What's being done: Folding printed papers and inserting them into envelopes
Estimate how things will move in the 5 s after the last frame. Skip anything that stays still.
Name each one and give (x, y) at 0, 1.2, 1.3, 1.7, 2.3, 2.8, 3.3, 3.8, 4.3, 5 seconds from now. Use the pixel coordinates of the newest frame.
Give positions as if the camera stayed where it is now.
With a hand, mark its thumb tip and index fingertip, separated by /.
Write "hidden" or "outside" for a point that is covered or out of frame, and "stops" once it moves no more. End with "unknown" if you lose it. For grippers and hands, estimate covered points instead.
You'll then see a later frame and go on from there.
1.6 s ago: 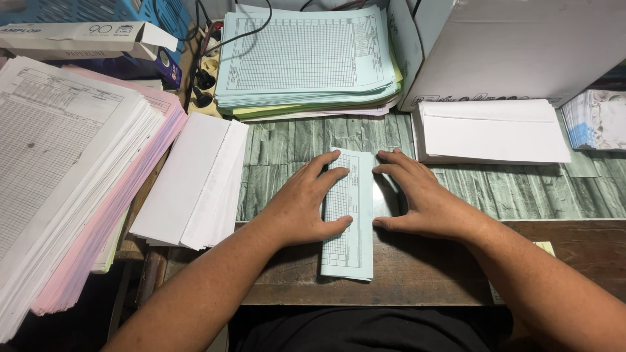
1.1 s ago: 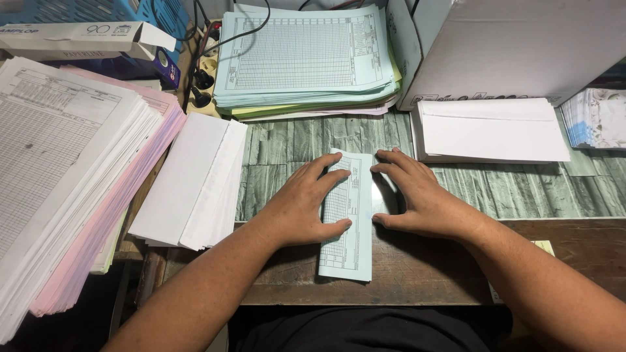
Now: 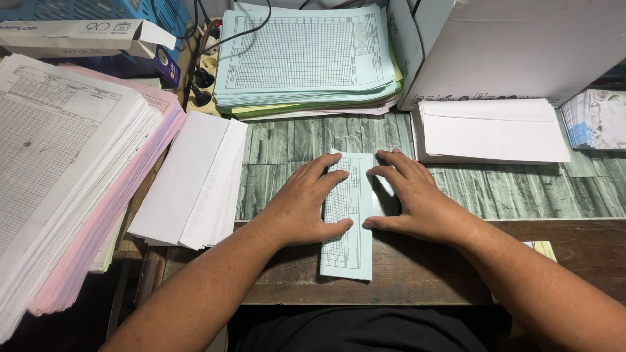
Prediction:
folded light blue printed form: (348, 215) (349, 215) (350, 213) (349, 214) (346, 216) (351, 215) (362, 217) (370, 255) stops
white envelope: (492, 130) (492, 130) (492, 130) (492, 130) (492, 130) (492, 130) (491, 132) (378, 176) (360, 168) (355, 173)
left hand: (346, 224)/(345, 176) (332, 276)/(320, 162) (346, 256)/(321, 155) (375, 252)/(356, 173) (369, 237)/(336, 161) (353, 291)/(359, 176) (378, 261)/(373, 178) (368, 201)/(369, 186) (342, 164)/(350, 169) (323, 160)/(317, 127)
right hand: (367, 226)/(369, 173) (366, 226)/(370, 172) (365, 226)/(370, 172) (365, 226)/(369, 174) (365, 226)/(370, 175) (388, 215)/(381, 170) (494, 173)/(485, 161) (410, 210)/(397, 201) (375, 185)/(405, 104) (382, 179)/(375, 174)

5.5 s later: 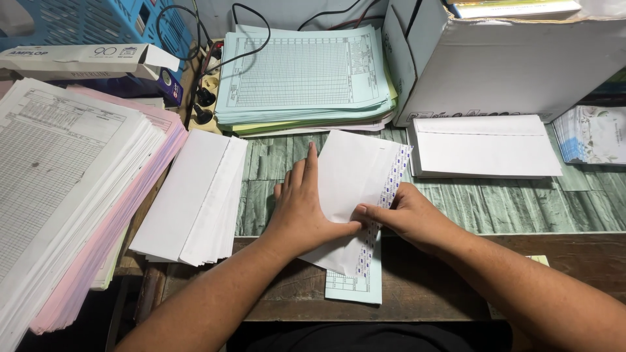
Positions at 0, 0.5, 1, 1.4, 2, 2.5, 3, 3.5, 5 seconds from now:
folded light blue printed form: (356, 284) (356, 284) (372, 232) (384, 252) (383, 268) (387, 268) (437, 232) (406, 196) (376, 202)
white envelope: (347, 200) (342, 189) (316, 175) (321, 176) (317, 172) (319, 173) (318, 171) (320, 171) (326, 171)
left hand: (362, 230)/(311, 145) (341, 212)/(307, 136) (312, 187)/(288, 130) (316, 187)/(283, 129) (313, 179)/(280, 130) (316, 180)/(280, 129) (320, 175)/(277, 130) (324, 178)/(281, 132) (333, 191)/(290, 128)
right hand: (358, 210)/(358, 210) (362, 205)/(361, 208) (380, 239)/(350, 223) (388, 259)/(362, 236) (389, 262)/(360, 240) (382, 263)/(364, 236) (511, 167)/(397, 147) (418, 164)/(386, 161) (382, 192)/(379, 184)

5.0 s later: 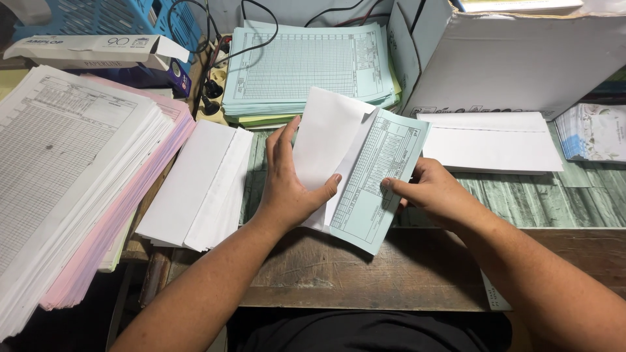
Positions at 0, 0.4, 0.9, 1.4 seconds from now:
white envelope: (331, 159) (339, 168) (335, 176) (357, 195)
left hand: (337, 180)/(296, 118) (352, 198)/(307, 122) (325, 177)/(312, 138) (351, 201)/(342, 146)
right hand: (385, 183)/(382, 176) (381, 188)/(382, 177) (390, 179)/(387, 156) (374, 188)/(366, 167)

